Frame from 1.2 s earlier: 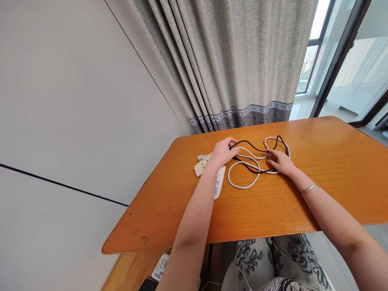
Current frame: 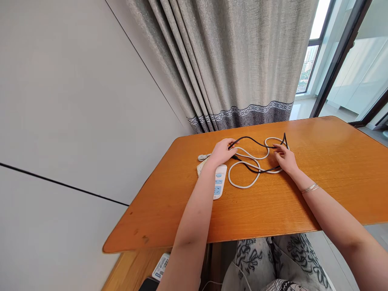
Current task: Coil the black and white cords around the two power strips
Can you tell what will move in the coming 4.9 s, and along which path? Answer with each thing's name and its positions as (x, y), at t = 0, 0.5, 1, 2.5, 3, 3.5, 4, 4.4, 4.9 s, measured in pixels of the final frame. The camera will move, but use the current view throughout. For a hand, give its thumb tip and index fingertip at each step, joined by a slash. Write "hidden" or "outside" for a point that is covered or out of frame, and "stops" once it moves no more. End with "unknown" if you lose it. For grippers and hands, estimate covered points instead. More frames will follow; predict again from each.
yellowed power strip with black cord: (202, 167) (200, 169) (198, 170) (204, 170) (226, 153) (214, 158) (217, 158) (222, 165) (227, 162)
left hand: (236, 150)/(239, 143) (233, 151)/(236, 148) (229, 152)/(234, 149) (235, 157)/(239, 160) (222, 133)/(222, 132) (187, 120)/(172, 125) (204, 120)/(196, 119) (218, 125)/(221, 125) (214, 121)/(219, 129)
right hand: (275, 153)/(271, 146) (275, 152)/(271, 145) (277, 150)/(274, 142) (280, 145)/(282, 136) (280, 146)/(278, 144) (290, 140)/(290, 150) (330, 27)/(299, 52) outside (275, 138)/(278, 129)

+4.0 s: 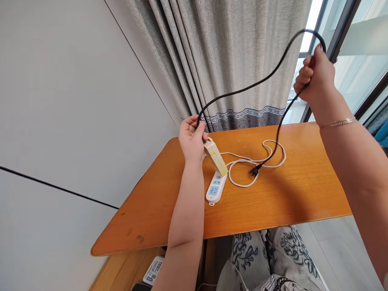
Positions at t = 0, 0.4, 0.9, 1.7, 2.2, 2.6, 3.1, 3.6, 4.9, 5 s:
yellowed power strip with black cord: (216, 157) (221, 162) (226, 160) (231, 157) (248, 163) (247, 166) (247, 169) (246, 172) (242, 165) (244, 167)
left hand: (205, 120)/(197, 119) (218, 125)/(221, 125) (214, 122)/(218, 129) (230, 124)/(228, 133) (250, 133)/(246, 141) (251, 136)/(248, 145) (250, 132)/(244, 150) (211, 123)/(216, 137) (244, 138)/(243, 151) (245, 139)/(248, 152)
right hand: (314, 47)/(290, 65) outside/(316, 21) (269, 139)/(272, 131) (250, 147)/(248, 149) (246, 148)/(245, 138) (255, 137)/(251, 129) (261, 129)/(256, 133) (255, 138)/(248, 128) (248, 154)/(241, 146) (249, 155)/(243, 142)

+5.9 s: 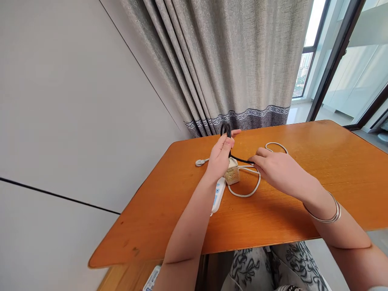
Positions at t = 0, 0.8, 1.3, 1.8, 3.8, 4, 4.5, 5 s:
yellowed power strip with black cord: (232, 171) (238, 186) (240, 192) (241, 184) (265, 140) (261, 141) (253, 135) (257, 142)
left hand: (230, 136)/(234, 148) (239, 138)/(233, 160) (225, 134)/(222, 154) (214, 130)/(216, 150) (248, 141)/(248, 141) (243, 140)/(245, 141) (242, 142)/(240, 140) (229, 133)/(237, 143)
right hand: (257, 164)/(254, 166) (255, 145)/(248, 135) (254, 140)/(252, 146) (250, 142)/(247, 148) (258, 137)/(258, 131) (257, 142)/(256, 141) (249, 140)/(251, 143) (256, 143)/(257, 146)

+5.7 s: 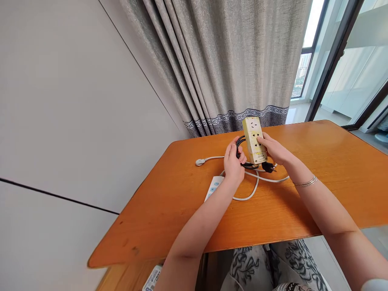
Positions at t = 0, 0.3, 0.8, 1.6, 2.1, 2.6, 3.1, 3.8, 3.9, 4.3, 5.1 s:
yellowed power strip with black cord: (255, 141) (255, 138) (249, 146) (251, 145) (255, 138) (254, 140) (270, 135) (300, 135) (299, 136) (298, 135) (301, 138)
left hand: (235, 142)/(238, 138) (239, 144)/(242, 140) (235, 135)/(242, 146) (239, 143)/(238, 145) (238, 143)/(246, 145) (240, 146)/(245, 145) (254, 154)/(256, 150) (263, 170)/(265, 167) (263, 171)/(265, 167) (263, 173)/(266, 170) (259, 168)/(262, 164)
right hand: (255, 137)/(252, 136) (256, 136)/(250, 134) (251, 144)/(244, 139) (250, 141)/(248, 144) (257, 135)/(251, 139) (255, 136)/(250, 140) (271, 133)/(269, 133) (300, 133)/(302, 135) (300, 133)/(302, 136) (298, 135)/(300, 132) (286, 152)/(282, 146)

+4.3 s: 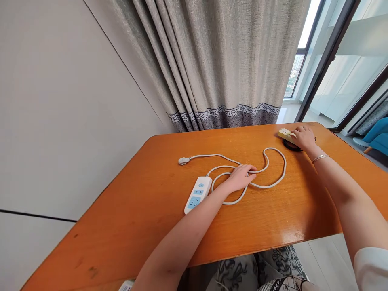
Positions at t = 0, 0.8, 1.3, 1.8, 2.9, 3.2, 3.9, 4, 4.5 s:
white power strip with white cord: (198, 195) (198, 195) (198, 195) (200, 213) (209, 191) (207, 200) (204, 190) hidden hidden
left hand: (254, 175)/(257, 171) (250, 169)/(253, 166) (218, 167)/(219, 167) (219, 175)/(222, 166) (177, 111)/(184, 121) (167, 113)/(179, 122) (190, 117)/(199, 124) (203, 123)/(208, 125) (228, 136)/(233, 134)
right hand: (290, 136)/(292, 134) (277, 153)/(274, 147) (243, 176)/(245, 173) (247, 188)/(241, 187) (240, 137)/(245, 124) (243, 137)/(240, 135) (242, 152)/(243, 149) (241, 158)/(241, 156) (232, 157)/(228, 153)

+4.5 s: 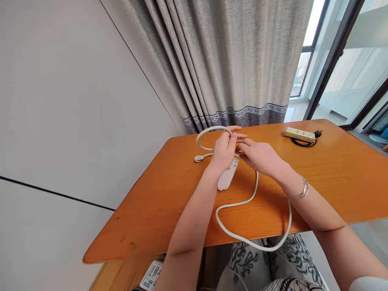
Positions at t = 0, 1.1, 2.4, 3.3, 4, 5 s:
white power strip with white cord: (228, 175) (223, 187) (234, 187) hidden hidden hidden
left hand: (238, 132)/(242, 131) (248, 156)/(245, 156) (241, 131)/(239, 146) (207, 121)/(208, 138) (211, 120)/(215, 131) (225, 128)/(228, 137)
right hand: (241, 152)/(238, 149) (246, 156)/(234, 130) (249, 141)/(245, 137) (259, 149)/(250, 147) (254, 130)/(250, 134) (258, 126)/(254, 131)

